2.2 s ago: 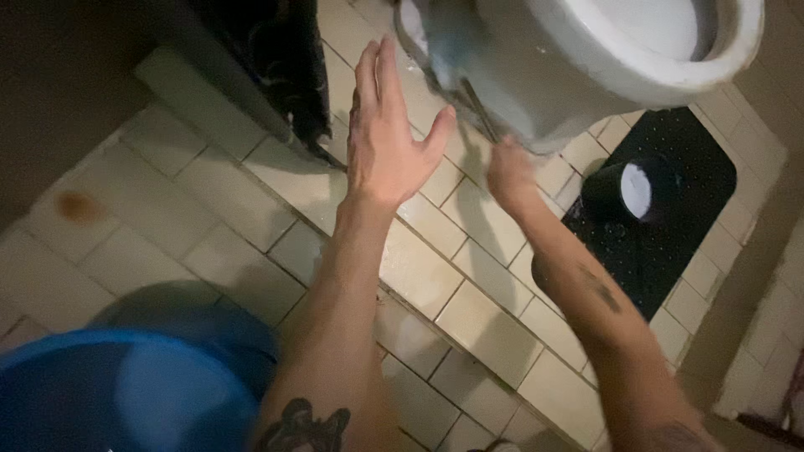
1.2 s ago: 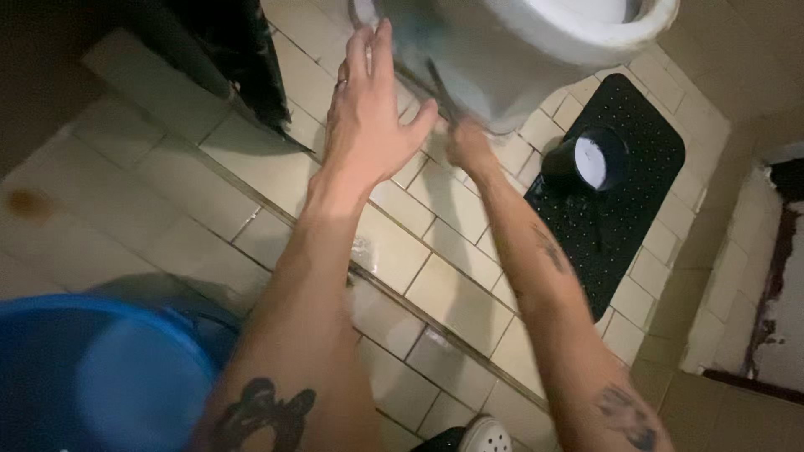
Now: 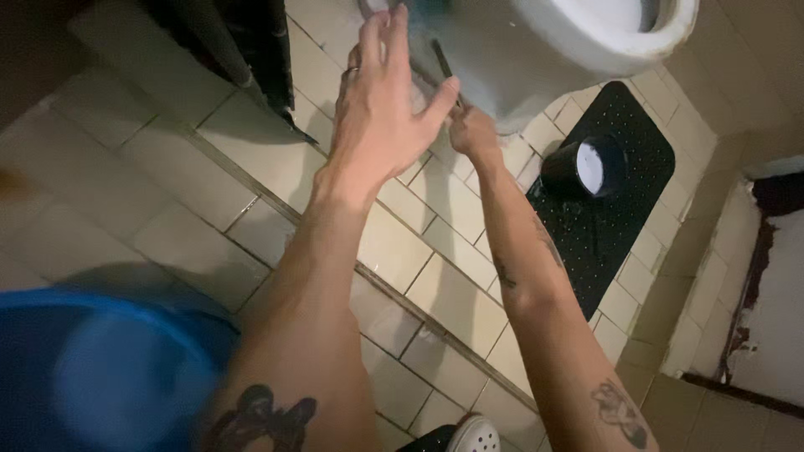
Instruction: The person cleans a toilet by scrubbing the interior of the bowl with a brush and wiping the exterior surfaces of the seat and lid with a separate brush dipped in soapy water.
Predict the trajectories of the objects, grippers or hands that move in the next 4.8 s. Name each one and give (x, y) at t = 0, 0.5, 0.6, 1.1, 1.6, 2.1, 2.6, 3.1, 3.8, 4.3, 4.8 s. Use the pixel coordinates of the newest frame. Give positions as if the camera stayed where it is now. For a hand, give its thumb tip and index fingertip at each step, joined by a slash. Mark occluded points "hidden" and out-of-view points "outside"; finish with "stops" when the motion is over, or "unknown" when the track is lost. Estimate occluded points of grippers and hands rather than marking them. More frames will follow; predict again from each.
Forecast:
toilet brush with light blue bristles and metal handle: (435, 43) (469, 72) (449, 44) (468, 74) (543, 114) (441, 60) (433, 19) (447, 22) outside outside (419, 3)
left hand: (450, 87)/(396, 6) (446, 86)/(393, 9) (448, 87)/(394, 11) (457, 92)/(404, 17) (455, 96)/(398, 26) (444, 113)/(388, 45) (480, 134)/(425, 35) (505, 152)/(445, 58) (387, 157)/(325, 86) (377, 157)/(323, 97) (364, 143)/(358, 140)
right hand: (455, 122)/(451, 110) (491, 148)/(491, 142) (472, 121)/(473, 118) (491, 142)/(489, 141) (561, 187)/(566, 194) (451, 123)/(453, 142) (426, 84)/(409, 85) (458, 101)/(440, 101) outside (449, 77)/(440, 96) (436, 121)/(416, 128)

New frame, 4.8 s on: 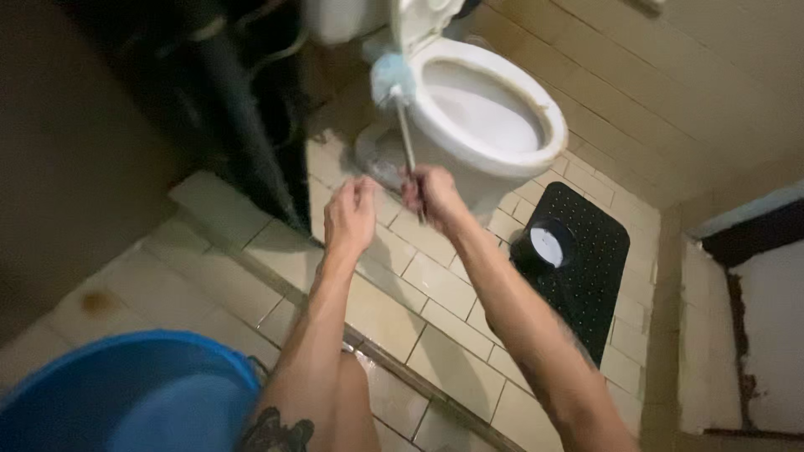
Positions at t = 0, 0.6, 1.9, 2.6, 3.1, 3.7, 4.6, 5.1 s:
toilet brush with light blue bristles and metal handle: (398, 100) (333, 129) (443, 216) (24, 18) outside outside outside (2, 101)
black plastic water dipper: (543, 247) (543, 247) (470, 195) hidden hidden hidden hidden hidden
left hand: (368, 181)/(365, 185) (333, 192)/(336, 205) (363, 299)/(352, 310) outside outside outside (115, 254)/(61, 240) (150, 209)/(108, 198)
right hand: (418, 170)/(405, 176) (450, 188)/(453, 179) (497, 333)/(521, 362) (233, 132)/(297, 168) outside outside/(130, 5) (586, 116)/(598, 128) (685, 129)/(690, 141)

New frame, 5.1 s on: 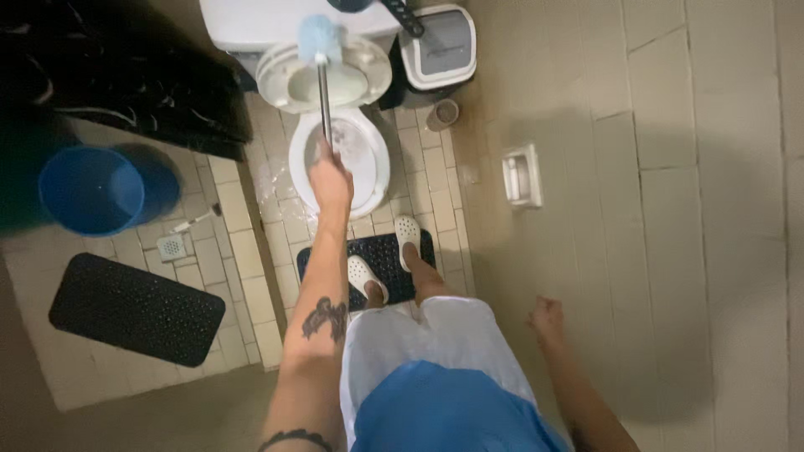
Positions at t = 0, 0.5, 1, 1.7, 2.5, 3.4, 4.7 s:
toilet brush with light blue bristles and metal handle: (322, 65) (324, 68) (330, 117) (346, 188) (334, 131) (346, 77) (365, 125)
white toilet seat: (323, 78) (328, 79) (334, 105) (342, 153) (340, 140) stops
white toilet lid: (323, 68) (328, 69) (328, 81) (334, 128) (327, 95) (332, 37) (332, 37)
left hand: (337, 156)/(324, 135) (340, 154)/(323, 128) (343, 210)/(327, 185) (354, 268)/(341, 249) (344, 194)/(337, 180) (364, 115)/(368, 110) (381, 173)/(381, 173)
right hand: (541, 296)/(542, 301) (539, 303)/(543, 304) (465, 249)/(480, 216) (409, 167)/(422, 121) (434, 155)/(448, 115) (431, 124)/(441, 83) (407, 121)/(414, 90)

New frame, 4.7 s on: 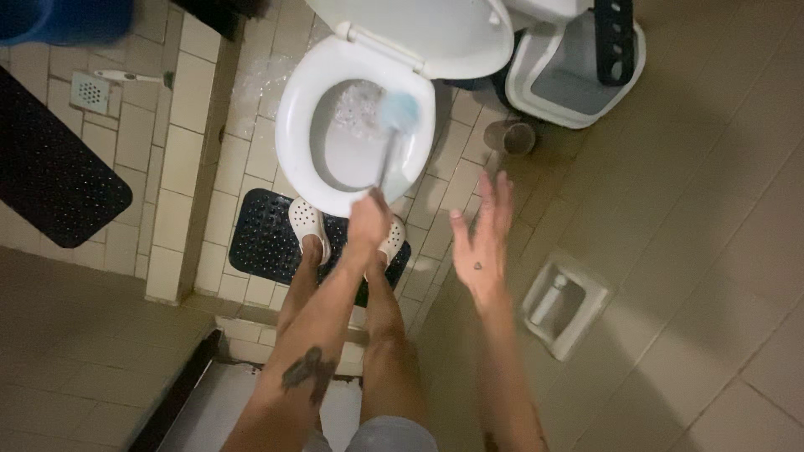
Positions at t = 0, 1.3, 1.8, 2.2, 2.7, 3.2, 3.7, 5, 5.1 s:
toilet brush with light blue bristles and metal handle: (393, 133) (314, 164) (329, 177) (309, 134) (286, 150) (305, 140) (308, 92) (374, 73) (371, 68)
left hand: (381, 204)/(380, 201) (312, 211)/(300, 199) (308, 238)/(302, 236) (325, 221)/(316, 213) (306, 223)/(306, 218) (315, 204)/(308, 194) (326, 158)/(324, 153) (361, 147)/(357, 137) (362, 138)/(358, 130)
right hand: (453, 210)/(484, 171) (450, 216)/(472, 177) (436, 218)/(456, 182) (422, 207)/(443, 166) (432, 186)/(454, 145) (433, 170)/(451, 117) (427, 175)/(442, 125) (457, 168)/(479, 123) (462, 169)/(481, 125)

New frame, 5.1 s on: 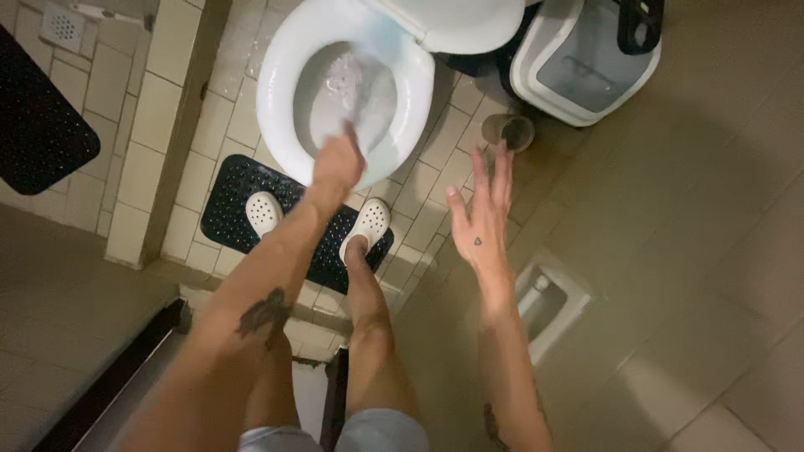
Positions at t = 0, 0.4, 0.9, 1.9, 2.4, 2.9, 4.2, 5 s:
toilet brush with light blue bristles and metal handle: (368, 64) (378, 68) (348, 149) (317, 161) (296, 175) (325, 109) (322, 186) (353, 195)
left hand: (350, 135)/(346, 126) (361, 154)/(356, 147) (327, 207)/(327, 212) (289, 209)/(283, 206) (304, 266)/(296, 248) (335, 165)/(336, 166) (353, 228)/(359, 233) (354, 249)/(350, 225)
right hand: (451, 189)/(476, 147) (453, 190)/(478, 152) (451, 194)/(475, 156) (436, 192)/(454, 154) (422, 185)/(433, 149) (417, 182)/(422, 150) (389, 151)/(385, 114) (419, 157)/(431, 119)

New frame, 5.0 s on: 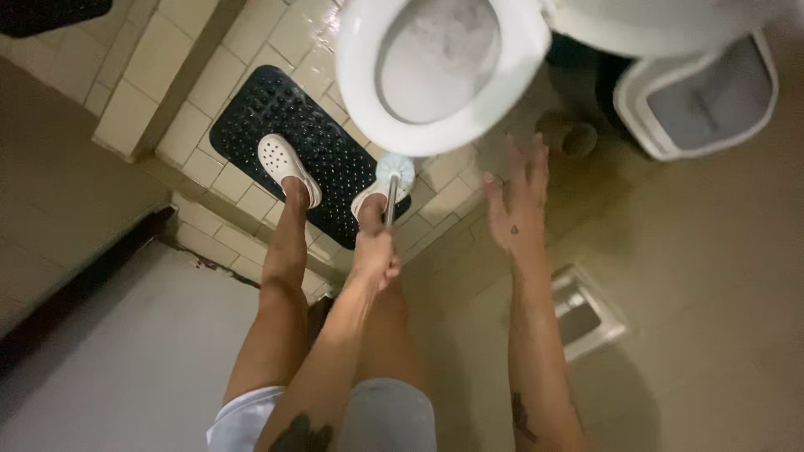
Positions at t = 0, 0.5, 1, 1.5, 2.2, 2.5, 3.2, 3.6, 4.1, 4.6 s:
toilet brush with light blue bristles and metal handle: (394, 180) (461, 162) (399, 56) hidden outside (434, 422) (415, 256) (413, 97) (392, 108) (416, 116)
black plastic water dipper: hidden hidden outside outside (473, 395) (443, 360) (416, 264) (421, 232) (419, 215) (426, 224)
left hand: (381, 237)/(381, 208) (420, 191)/(424, 198) (256, 158)/(274, 178) unknown
right hand: (488, 172)/(512, 135) (574, 218)/(604, 187) outside/(772, 26) (646, 369)/(576, 349) (354, 406)/(348, 399) (340, 370)/(329, 369) (330, 269)/(327, 275) (341, 243)/(336, 245) (340, 232)/(348, 246) (346, 233)/(336, 230)

